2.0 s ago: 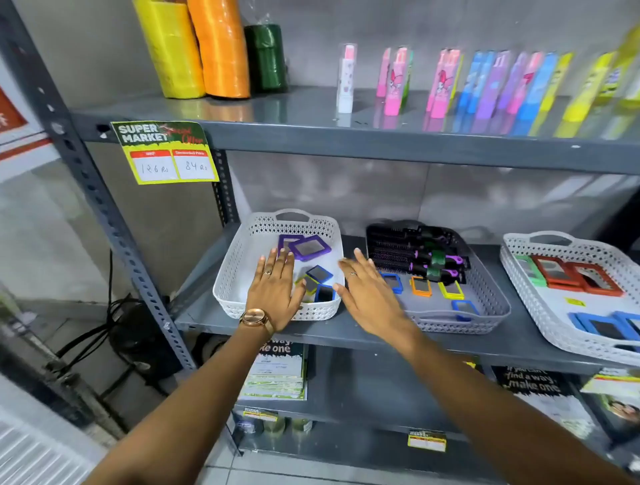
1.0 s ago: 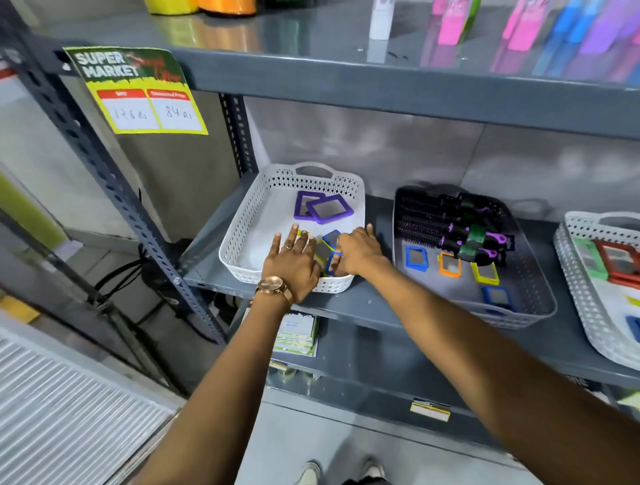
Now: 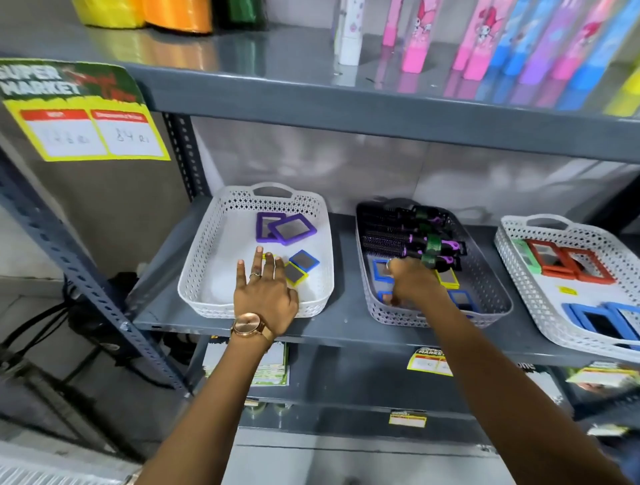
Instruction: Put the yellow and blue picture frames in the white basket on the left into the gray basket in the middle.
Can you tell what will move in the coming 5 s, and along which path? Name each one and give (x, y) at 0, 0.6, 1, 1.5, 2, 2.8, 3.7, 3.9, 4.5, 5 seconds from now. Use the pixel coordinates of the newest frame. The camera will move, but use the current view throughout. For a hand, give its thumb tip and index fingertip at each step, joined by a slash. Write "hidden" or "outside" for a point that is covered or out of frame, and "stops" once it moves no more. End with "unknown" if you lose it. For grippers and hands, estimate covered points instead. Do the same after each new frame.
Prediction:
small blue picture frame: (304, 261) (300, 263) (327, 228) (393, 287) (387, 296) hidden (390, 298) stops
small yellow picture frame: (290, 297) (290, 297) (290, 297) (290, 297) (290, 297) (286, 296) (398, 277) (416, 302) stops
left hand: (289, 286)/(277, 255) (289, 285)/(273, 252) (289, 284)/(277, 250) (275, 284)/(260, 252) (272, 285)/(260, 254) stops
right hand: (395, 289)/(392, 274) (316, 268)/(298, 257) (331, 249)/(322, 225) (401, 308)/(393, 291) (391, 300)/(395, 296) (301, 301)/(289, 300) (397, 292)/(411, 277) (412, 309)/(429, 286) (412, 282)/(406, 260) (300, 271)/(284, 268)

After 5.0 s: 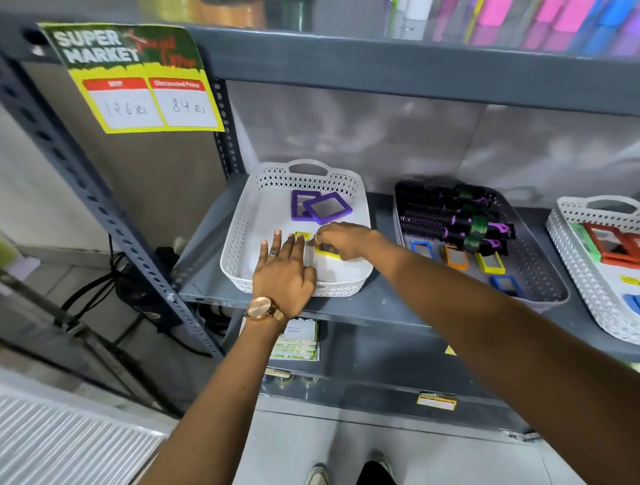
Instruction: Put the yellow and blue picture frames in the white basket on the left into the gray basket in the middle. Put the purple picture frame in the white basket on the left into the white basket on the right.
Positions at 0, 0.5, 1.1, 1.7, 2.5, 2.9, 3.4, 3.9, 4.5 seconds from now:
small yellow picture frame: (328, 249) (343, 229) (470, 283) (466, 287) stops
purple picture frame: (327, 208) (327, 208) (327, 208) (327, 208) (323, 211) (329, 223) (375, 189) (600, 248) (630, 297)
left hand: (307, 263)/(298, 234) (309, 264)/(301, 233) (308, 265)/(299, 229) (307, 264)/(297, 226) (309, 262)/(299, 225) (308, 264)/(298, 227) (318, 259)/(309, 225) (464, 264)/(436, 229) (441, 270)/(426, 232)
right hand: (336, 250)/(319, 246) (352, 250)/(343, 227) (472, 292)/(469, 274) (443, 270)/(443, 242) (332, 220)/(325, 204) (331, 242)/(328, 221) (354, 188)/(368, 195) (579, 239)/(613, 251) (618, 295)/outside

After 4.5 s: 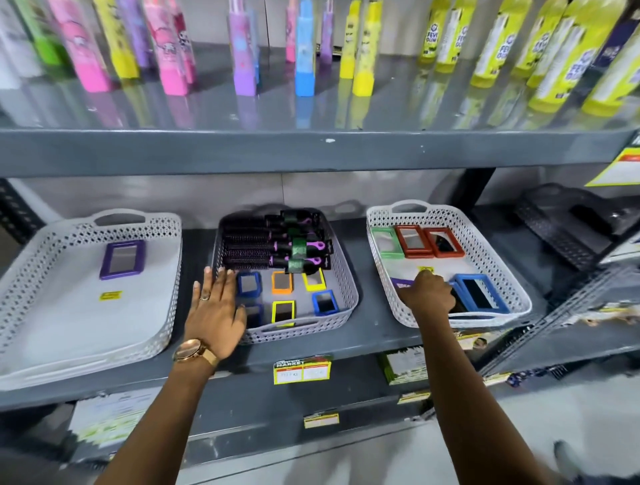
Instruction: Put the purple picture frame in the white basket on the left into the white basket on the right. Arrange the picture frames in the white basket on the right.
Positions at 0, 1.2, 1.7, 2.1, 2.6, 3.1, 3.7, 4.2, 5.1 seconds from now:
purple picture frame: (123, 259) (119, 260) (189, 249) (245, 241) (316, 231) (416, 285) (404, 289) (412, 292) (412, 292)
left hand: (239, 305)/(227, 268) (231, 314)/(197, 288) (227, 313)/(194, 278) (229, 316)/(205, 280) (231, 309)/(208, 275) (224, 313)/(200, 281) (226, 311)/(201, 277) (225, 290)/(204, 259) (231, 305)/(209, 267)
right hand: (400, 289)/(425, 282) (132, 268)/(126, 258) unknown

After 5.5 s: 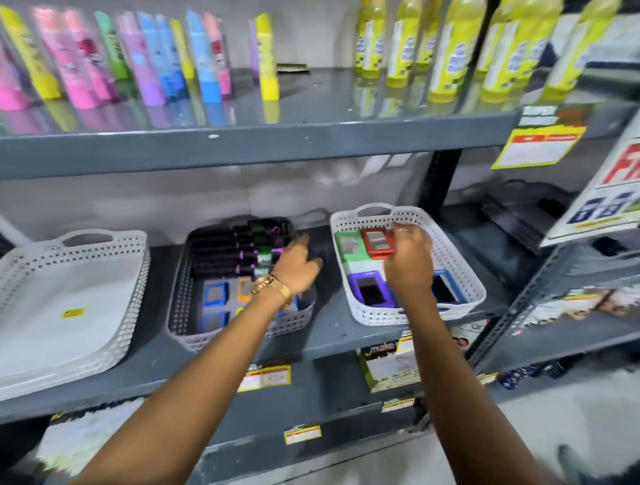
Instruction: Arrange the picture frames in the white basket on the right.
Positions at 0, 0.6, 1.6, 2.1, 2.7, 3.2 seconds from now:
large blue picture frame: (405, 295) (403, 294) (404, 288) (412, 289) (406, 281) (406, 281)
large blue picture frame: (445, 289) (445, 289) (448, 291) (441, 284) (436, 274) (436, 274)
left hand: (318, 262)/(307, 239) (374, 306)/(367, 285) (374, 312)/(374, 274) (414, 310)/(405, 258) (406, 275)/(389, 237) (348, 271)/(336, 239)
right hand: (395, 256)/(398, 230) (425, 303)/(398, 274) (442, 303)/(402, 255) (452, 307)/(419, 265) (444, 283)/(442, 238) (452, 270)/(453, 253)

